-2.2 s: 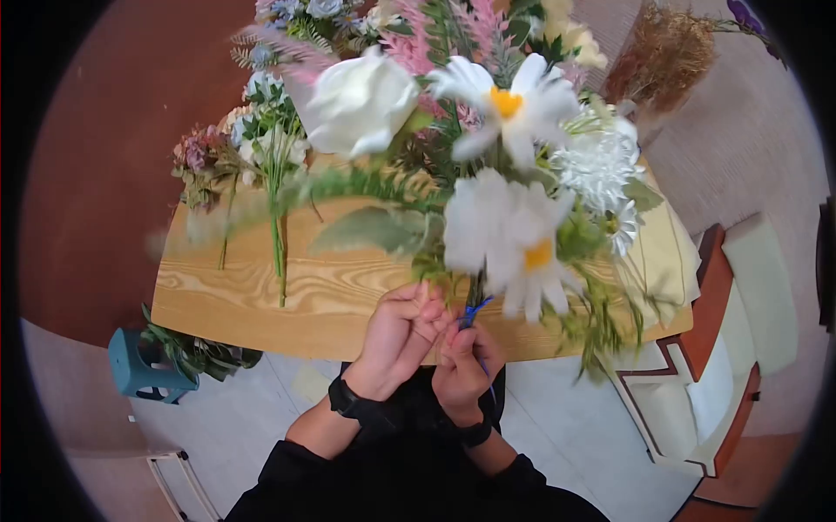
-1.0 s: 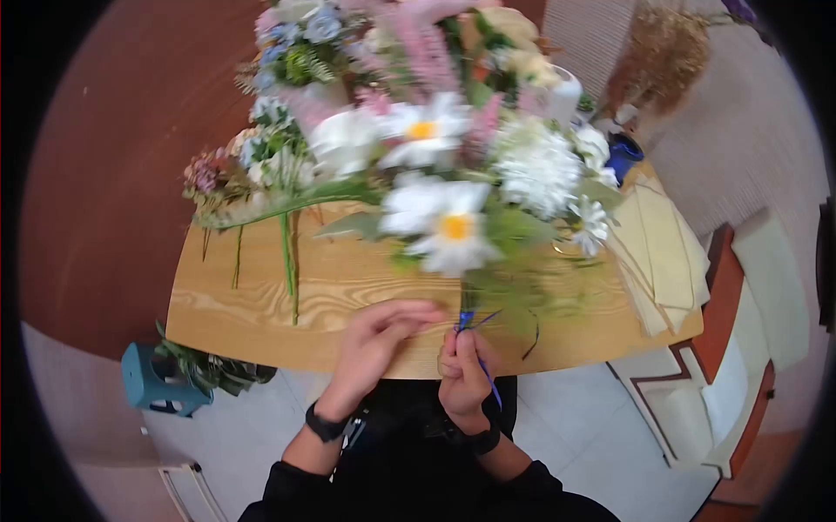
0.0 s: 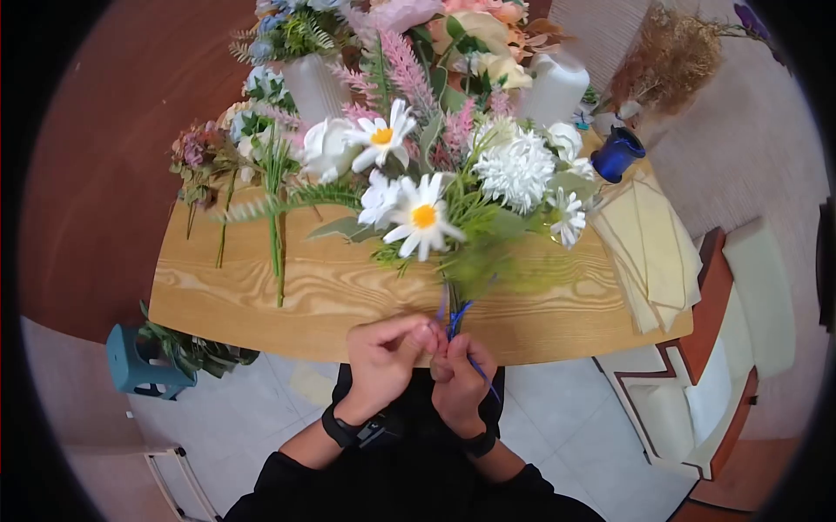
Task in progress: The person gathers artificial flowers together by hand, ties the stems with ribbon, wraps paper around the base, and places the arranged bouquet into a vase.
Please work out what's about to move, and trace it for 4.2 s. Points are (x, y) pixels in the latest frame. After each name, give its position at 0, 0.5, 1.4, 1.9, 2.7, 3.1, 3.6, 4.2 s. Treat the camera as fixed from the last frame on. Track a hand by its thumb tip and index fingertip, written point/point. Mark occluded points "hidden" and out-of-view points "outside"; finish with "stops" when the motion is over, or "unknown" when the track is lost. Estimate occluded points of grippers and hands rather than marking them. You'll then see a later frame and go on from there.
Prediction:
mixed artificial flower bouquet: (451, 157) (484, 230) (381, 258) (373, 267) (357, 259) (353, 252) (361, 242) (357, 240)
piece of blue ribbon: (453, 335) (432, 353) (400, 377) (394, 383) (376, 377) (370, 366) stops
left hand: (430, 327)/(436, 338) (431, 419)/(453, 414) (386, 382)/(392, 382) (385, 391)/(389, 385) (374, 388)/(375, 382) (369, 381)/(368, 376) (368, 368)/(366, 364) (365, 379)/(361, 365)
right hand: (457, 334)/(448, 353) (480, 401)/(470, 403) (403, 383)/(406, 395) (403, 383)/(417, 396) (376, 373)/(386, 385) (379, 379)/(373, 364) (384, 372)/(378, 360) (380, 367)/(379, 365)

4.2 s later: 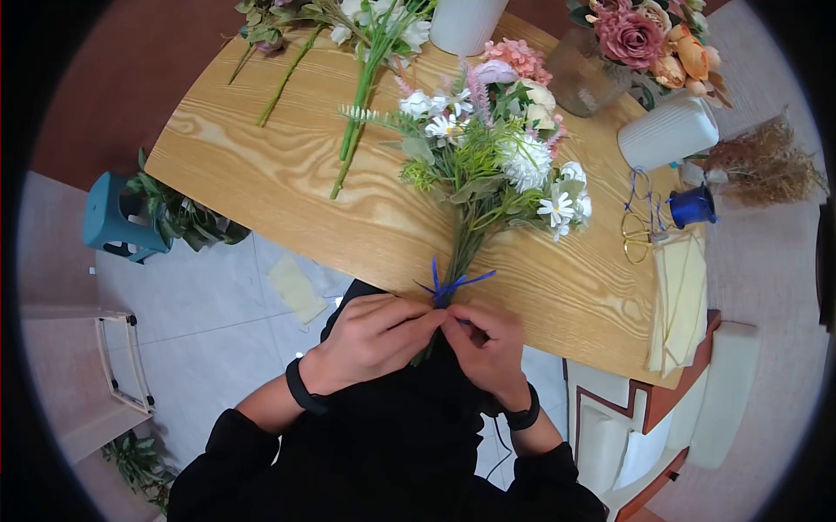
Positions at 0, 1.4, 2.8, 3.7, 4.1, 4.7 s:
mixed artificial flower bouquet: (486, 163) (478, 153) (485, 147) (474, 147) stops
piece of blue ribbon: (440, 305) (424, 308) (435, 294) (430, 299) (434, 301) (420, 298)
left hand: (428, 327)/(439, 312) (407, 289)/(409, 295) (408, 308)/(413, 278) (427, 305)/(432, 297) (425, 303)/(424, 297) (423, 311)/(422, 304)
right hand: (448, 317)/(449, 315) (488, 320)/(492, 322) (490, 289)/(473, 307) (449, 305)/(449, 312) (463, 303)/(456, 314) (455, 272)/(478, 235)

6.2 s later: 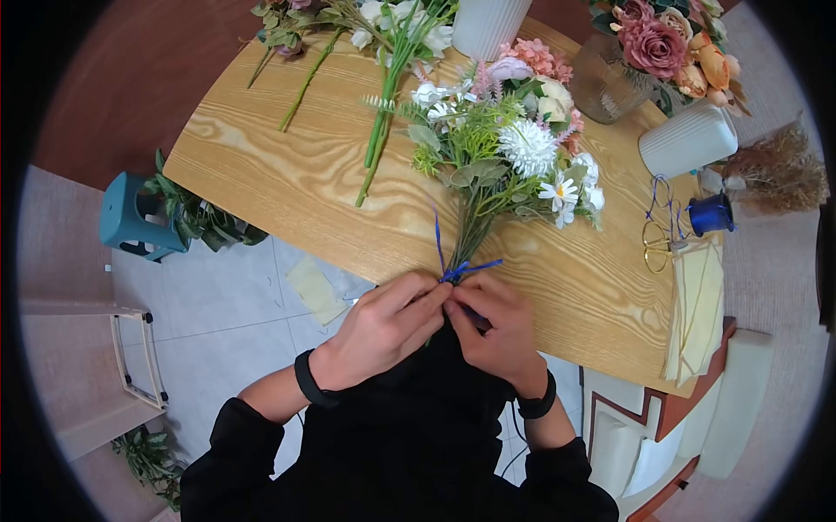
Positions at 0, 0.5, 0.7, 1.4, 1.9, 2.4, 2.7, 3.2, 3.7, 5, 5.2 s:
mixed artificial flower bouquet: (499, 150) (499, 153) (502, 154) (508, 168) (584, 184) (605, 147) (624, 139) (720, 146) (721, 108) (620, 106) (614, 106)
piece of blue ribbon: (447, 292) (438, 306) (447, 300) (453, 319) (471, 371) hidden hidden hidden hidden hidden hidden
left hand: (437, 318)/(449, 291) (424, 307)/(436, 296) (420, 310)/(440, 301) (442, 351)/(454, 332) (469, 385)/(485, 372) (483, 346)/(502, 318) (541, 328)/(566, 264) unknown
right hand: (454, 302)/(454, 295) (454, 304)/(454, 299) (455, 304)/(455, 299) (492, 302)/(510, 267) (522, 347)/(522, 345) (544, 378)/(555, 361) (540, 336)/(554, 316) (564, 249)/(573, 228) (571, 270)/(575, 255) (557, 260)/(568, 245) (537, 275)/(546, 250)

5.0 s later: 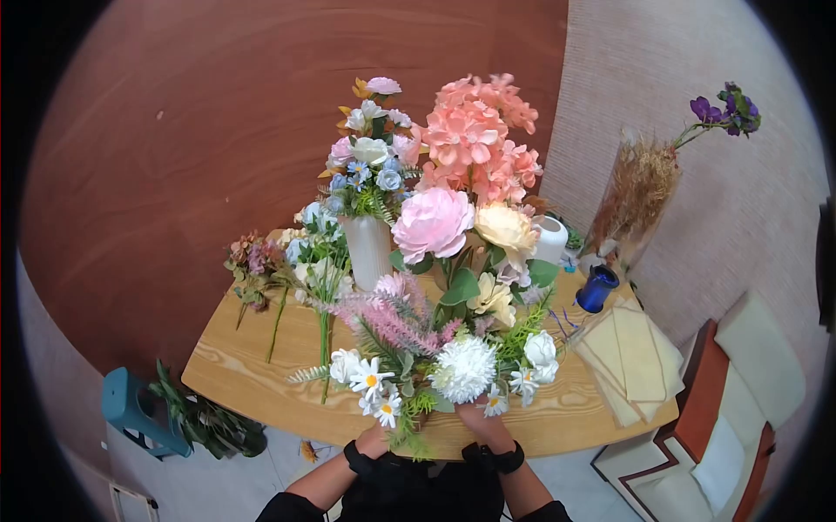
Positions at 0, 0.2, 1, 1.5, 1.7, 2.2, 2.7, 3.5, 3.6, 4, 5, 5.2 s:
mixed artificial flower bouquet: (451, 287) (445, 291) (451, 306) (445, 296) (442, 283) (441, 289) (452, 298) (447, 294) (444, 293) (445, 286) (441, 292) (448, 282)
left hand: (431, 407)/(430, 393) (427, 404)/(430, 389) (355, 336)/(363, 318) (412, 281)/(415, 256) (407, 284)/(412, 240) (395, 257)/(408, 241) (385, 313)/(404, 291) (393, 285)/(398, 222) (390, 285)/(387, 237) (416, 287)/(424, 231) (387, 282)/(400, 265) (380, 349)/(390, 329)
right hand: (447, 398)/(454, 387) (447, 413)/(449, 396) (450, 413)/(450, 395) (451, 414)/(451, 393) (444, 407)/(444, 393) (448, 419)/(446, 397) (450, 426)/(449, 405) (446, 412)/(445, 393) (448, 414)/(447, 395) (449, 412)/(448, 395) (448, 407)/(446, 394) (454, 412)/(450, 399)

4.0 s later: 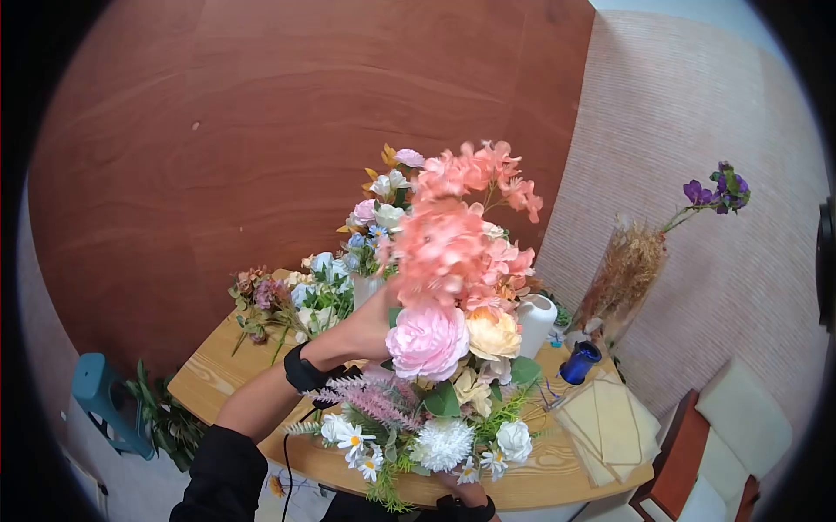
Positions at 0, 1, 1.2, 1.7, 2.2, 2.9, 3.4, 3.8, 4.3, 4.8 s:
mixed artificial flower bouquet: (441, 350) (436, 354) (442, 346) (471, 337) (455, 342) (402, 399) (403, 423) (387, 416) (377, 405) (377, 405)
piece of blue ribbon: hidden hidden hidden (429, 448) hidden hidden outside (310, 484) (285, 431) (285, 431)
left hand: (432, 346)/(443, 301) (399, 339)/(411, 326) (379, 397)/(391, 381) (421, 469)/(426, 443) (427, 468)/(424, 456) (388, 518)/(391, 508) outside (299, 491)/(307, 484) (284, 441)/(285, 437) (426, 482)/(435, 479)
right hand: (431, 463)/(431, 448) (433, 458)/(431, 446) (438, 462)/(435, 451) (435, 438)/(442, 432) (440, 460)/(438, 450) (398, 514)/(392, 500) (386, 509)/(383, 509) (374, 517)/(369, 515) (545, 485)/(544, 483) (601, 470)/(607, 458)

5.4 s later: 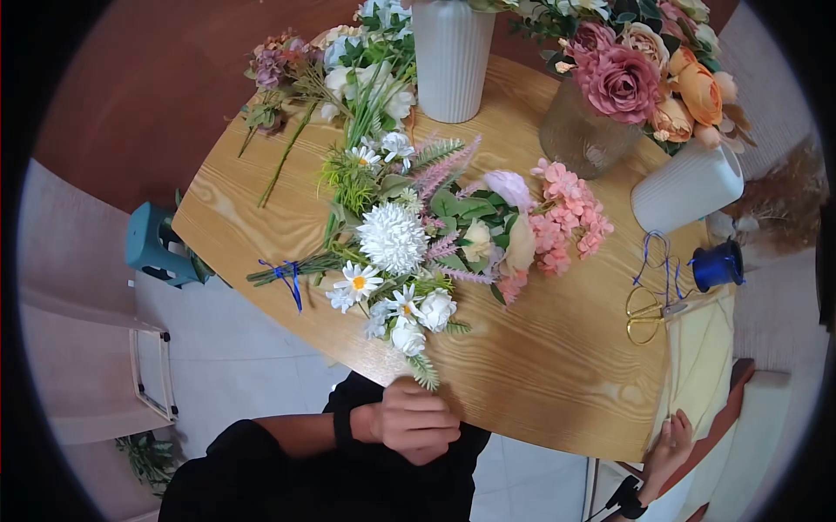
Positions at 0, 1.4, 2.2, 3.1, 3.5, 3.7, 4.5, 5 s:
cream wrapping paper sheet: (699, 359) (571, 366) (565, 353) (557, 344) (554, 348) (540, 358) stops
left hand: (447, 427)/(453, 430) (492, 429)/(542, 425) (495, 435)/(526, 434) (500, 429)/(538, 421) (489, 442)/(518, 425) (497, 452)/(506, 441) stops
right hand: (672, 425)/(677, 418) (557, 468)/(597, 453) (555, 438)/(560, 441) (544, 436)/(553, 426) (528, 453)/(541, 437) (512, 453)/(520, 443) (523, 456)/(527, 454) (519, 452)/(528, 451)

